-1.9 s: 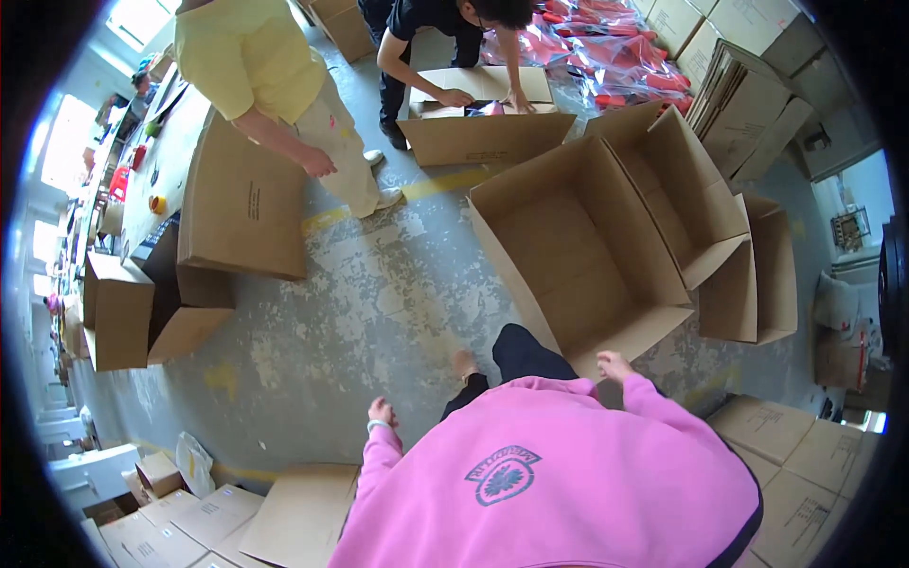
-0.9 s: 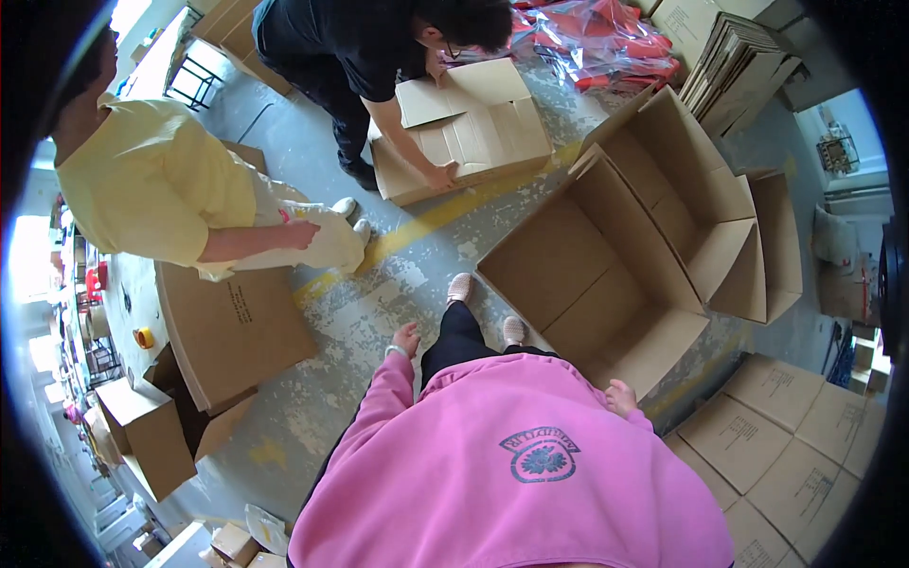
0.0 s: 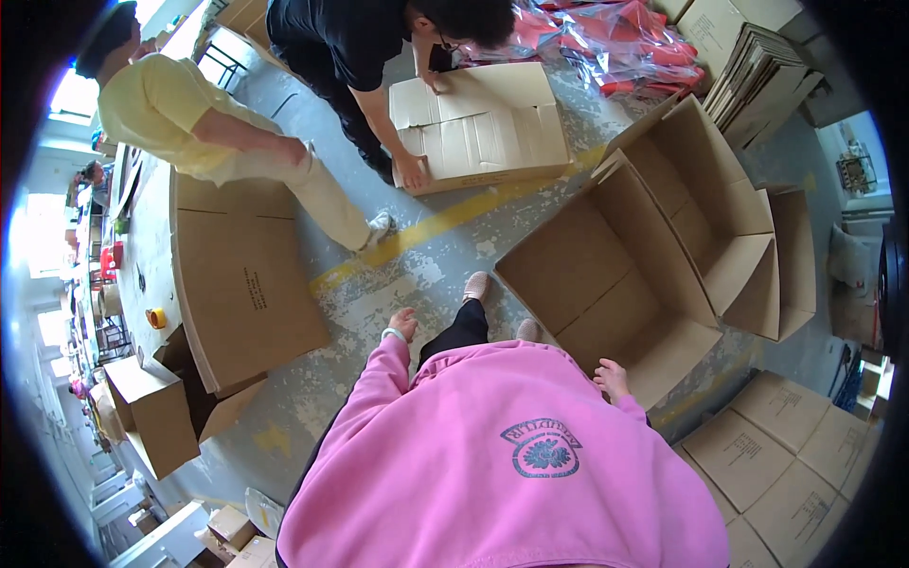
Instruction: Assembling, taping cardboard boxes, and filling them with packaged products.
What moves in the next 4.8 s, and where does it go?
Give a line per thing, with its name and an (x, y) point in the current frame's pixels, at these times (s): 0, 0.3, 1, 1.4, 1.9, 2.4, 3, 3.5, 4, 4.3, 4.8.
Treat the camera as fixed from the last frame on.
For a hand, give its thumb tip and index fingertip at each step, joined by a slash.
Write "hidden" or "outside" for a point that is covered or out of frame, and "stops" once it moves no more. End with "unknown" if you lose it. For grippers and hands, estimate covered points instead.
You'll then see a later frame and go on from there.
large open cardboard box: (606, 280) (606, 280) (590, 266) (584, 284) (618, 248) (610, 256) (621, 270) (591, 206) (494, 80) stops
left hand: (415, 322)/(412, 309) (416, 320)/(414, 307) (404, 322)/(404, 310) (417, 380)/(412, 364) (469, 325)/(467, 308) (433, 250)/(425, 241) (365, 360)/(362, 346) (409, 346)/(404, 327) (388, 342)/(383, 329) (394, 338)/(388, 327) (393, 319)/(390, 307)
right hand: (599, 369)/(600, 360) (597, 367)/(598, 357) (542, 377)/(560, 358) (519, 363)/(516, 354) (585, 306)/(583, 303) (592, 312)/(593, 313) (565, 338)/(588, 324) (583, 288)/(603, 262) (572, 374)/(576, 368) (578, 382)/(578, 379) (605, 312)/(625, 297)

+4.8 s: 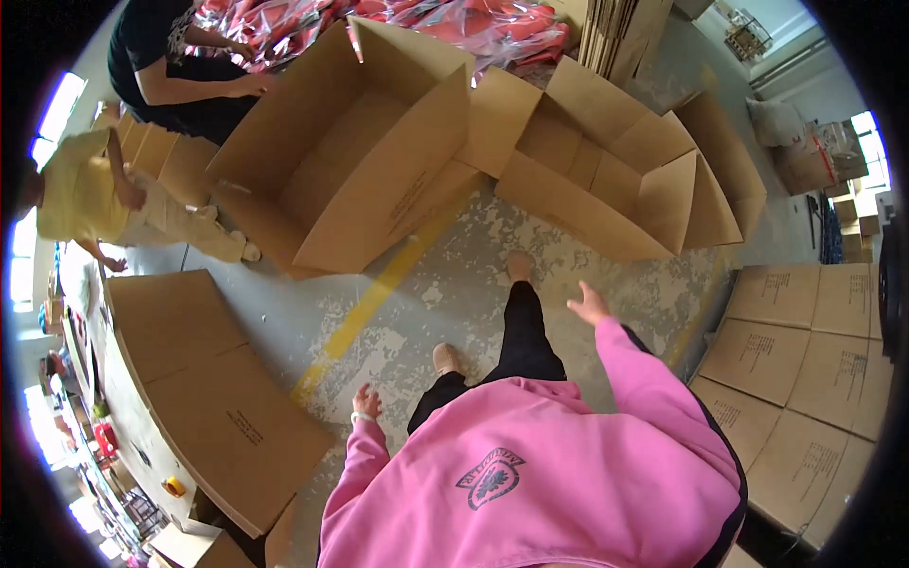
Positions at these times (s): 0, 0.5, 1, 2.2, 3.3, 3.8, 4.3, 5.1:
open cardboard box: (596, 163) (579, 202) (581, 251) (593, 167) stops
left hand: (375, 396)/(367, 386) (369, 515)/(358, 503) (377, 477)/(366, 462) (447, 392)/(434, 386) (447, 420)/(434, 414) (449, 390)/(436, 384) (476, 389)/(462, 387) (475, 385)/(461, 382)
right hand: (568, 303)/(581, 280) (564, 313)/(572, 293) (589, 388)/(595, 392) (603, 283)/(600, 278) (573, 267)/(570, 263) (568, 260)/(563, 258) (579, 231)/(572, 230) (578, 232)/(571, 229)

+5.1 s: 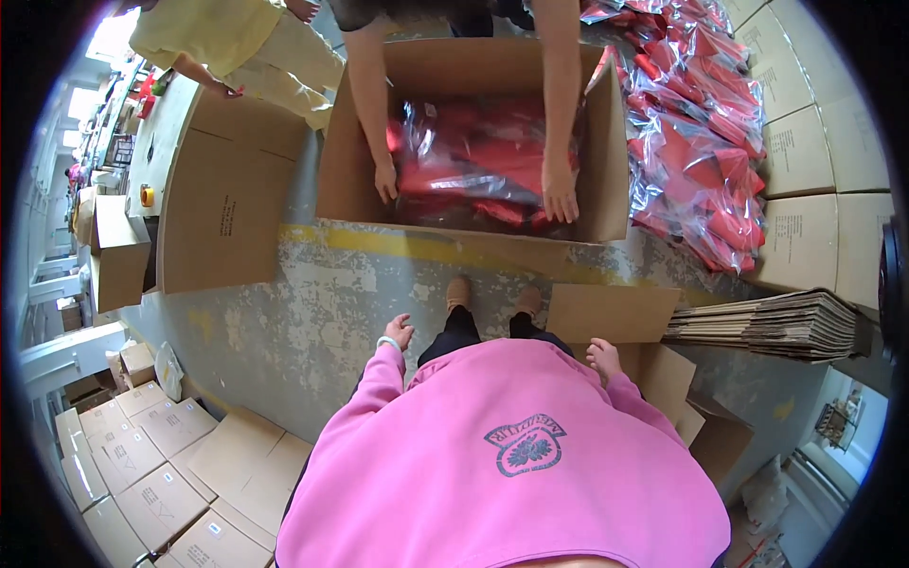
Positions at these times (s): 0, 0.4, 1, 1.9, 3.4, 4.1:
left hand: (412, 328)/(408, 314) (412, 331)/(407, 318) (389, 330)/(386, 314) (356, 319)/(356, 304) (389, 323)/(386, 307) (374, 331)/(370, 315)
right hand: (591, 348)/(591, 340) (589, 351)/(589, 343) (572, 355)/(572, 348) (533, 358)/(535, 353) (572, 346)/(571, 338) (563, 346)/(562, 340)

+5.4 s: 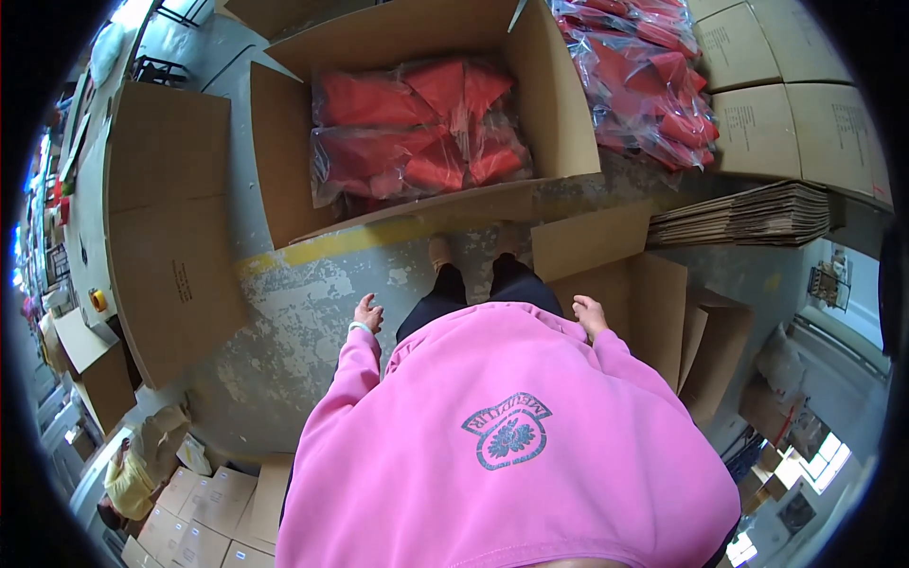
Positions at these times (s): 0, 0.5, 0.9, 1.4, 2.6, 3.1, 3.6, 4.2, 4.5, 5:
left hand: (381, 308)/(372, 293) (365, 310)/(336, 297) (376, 299)/(367, 287) (386, 282)/(378, 272) (407, 313)/(397, 302) (384, 310)/(376, 298) (361, 298)/(349, 283) (372, 299)/(362, 285) (360, 300)/(350, 285) (343, 285)/(336, 270)
right hand: (575, 304)/(575, 298) (557, 290)/(557, 282) (550, 287)/(551, 283) (549, 271)/(547, 267) (585, 261)/(582, 253) (568, 282)/(568, 274) (541, 288)/(540, 282) (556, 282)/(554, 275) (539, 288)/(538, 281) (521, 290)/(521, 285)

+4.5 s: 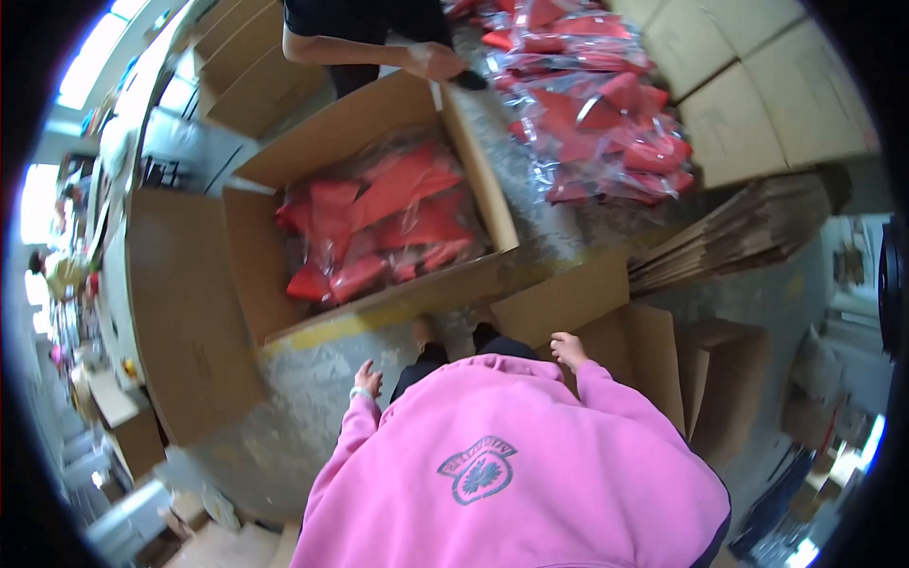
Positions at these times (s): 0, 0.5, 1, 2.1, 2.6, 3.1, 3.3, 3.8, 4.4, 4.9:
left hand: (381, 373)/(371, 359) (363, 359)/(356, 345) (364, 355)/(355, 339) (400, 358)/(383, 348) (397, 367)/(381, 357) (398, 376)/(383, 364) (394, 374)/(377, 364) (399, 370)/(379, 360) (402, 356)/(380, 345) (405, 370)/(382, 361)
right hand: (553, 343)/(553, 336) (537, 348)/(537, 343) (538, 343)/(540, 334) (567, 296)/(573, 286) (562, 303)/(568, 288) (565, 309)/(571, 294) (563, 310)/(569, 295) (559, 290)/(564, 276) stops

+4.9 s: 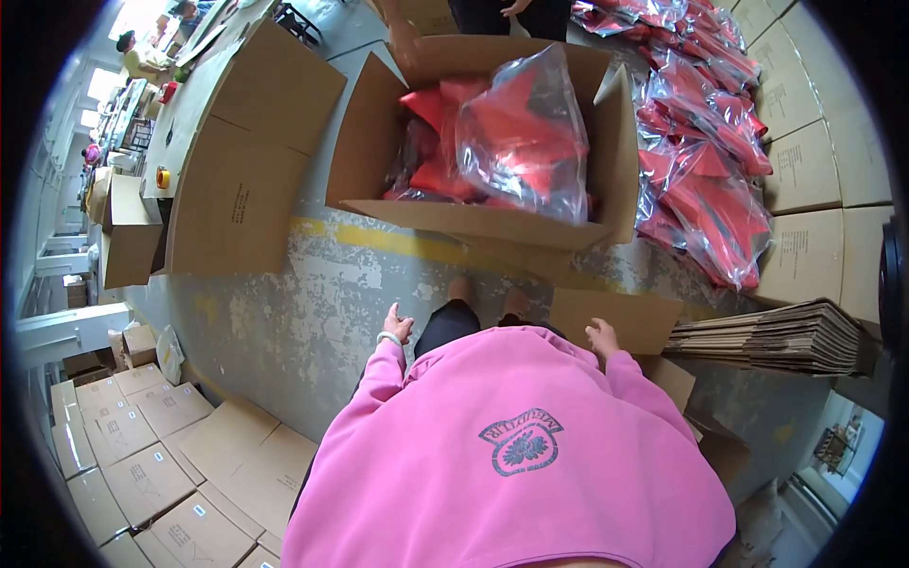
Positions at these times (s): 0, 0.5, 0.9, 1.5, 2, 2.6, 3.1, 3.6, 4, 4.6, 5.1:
large open cardboard box: (483, 145) (483, 145) (483, 145) (483, 145) (483, 145) (483, 145) (483, 145) (483, 145) (483, 145) (483, 145) (504, 164)
left hand: (411, 321)/(394, 302) (434, 280)/(434, 274) (447, 277)/(447, 270) (417, 283)/(414, 275) (428, 300)/(426, 290) (398, 305)/(397, 295) (396, 287)/(396, 275) (391, 283)/(391, 271) (401, 290)/(400, 277) (403, 304)/(393, 285) (474, 249)/(480, 224)
right hand: (588, 328)/(593, 319) (604, 353)/(607, 347) (607, 362)/(610, 355) (602, 342)/(604, 335) (599, 353)/(602, 345) (574, 348)/(577, 341) (566, 359)/(571, 354) (558, 357)/(565, 350) (566, 356)/(569, 350) (582, 314)/(597, 302) (563, 287)/(594, 268)

